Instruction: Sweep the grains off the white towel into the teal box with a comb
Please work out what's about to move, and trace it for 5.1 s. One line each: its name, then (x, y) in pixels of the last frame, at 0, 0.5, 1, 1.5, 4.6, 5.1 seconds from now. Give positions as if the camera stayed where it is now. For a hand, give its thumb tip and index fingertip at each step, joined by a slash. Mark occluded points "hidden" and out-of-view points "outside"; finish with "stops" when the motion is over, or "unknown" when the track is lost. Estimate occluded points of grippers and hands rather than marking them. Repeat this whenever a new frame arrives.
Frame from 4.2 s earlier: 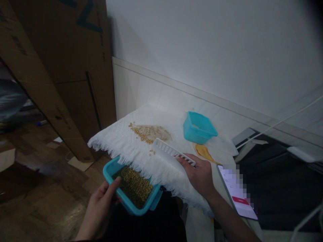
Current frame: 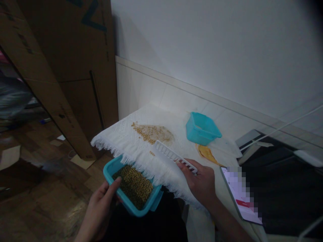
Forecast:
white plastic comb: (174, 161) (173, 161) (184, 152) (171, 143) (168, 158) (174, 149)
right hand: (180, 161)/(176, 162) (179, 163)/(175, 165) (191, 148)/(190, 151) (177, 142)/(176, 145) (176, 153)/(177, 153) (181, 143)/(182, 145)

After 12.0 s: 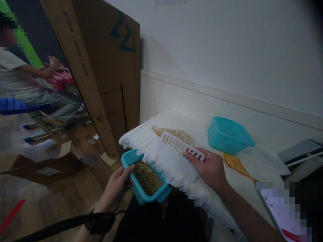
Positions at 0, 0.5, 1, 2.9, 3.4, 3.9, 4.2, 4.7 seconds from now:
white plastic comb: (180, 155) (182, 149) (175, 147) (199, 152) (185, 141) (172, 134) (170, 135) (184, 146)
right hand: (185, 151)/(186, 154) (187, 145)/(186, 146) (180, 144)/(180, 145) (206, 146)/(207, 150) (190, 138)/(190, 140) (176, 133)/(176, 134) (173, 135)/(172, 137) (189, 146)/(188, 147)

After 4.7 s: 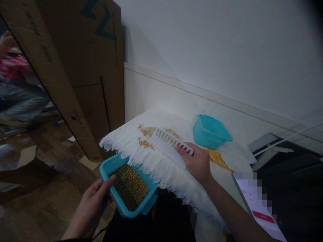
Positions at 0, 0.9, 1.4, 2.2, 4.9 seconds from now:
white plastic comb: (172, 147) (171, 154) (164, 153) (164, 153) (168, 156)
left hand: (117, 176)/(115, 186) (119, 177)/(121, 179) (119, 176)/(118, 182) (117, 176)/(118, 185) (113, 175)/(114, 184)
right hand: (176, 146)/(175, 147) (176, 154)/(175, 154) (170, 153)/(169, 153) (169, 153)/(168, 154) (173, 151)/(173, 154)

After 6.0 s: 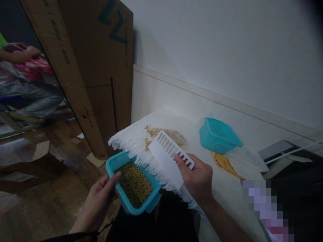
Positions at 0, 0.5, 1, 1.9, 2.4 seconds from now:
white plastic comb: (171, 158) (166, 155) (168, 154) (160, 152) (169, 152)
right hand: (176, 156)/(175, 158) (171, 154)/(170, 155) (173, 152)/(172, 154) (164, 152)/(161, 152) (173, 149)/(172, 151)

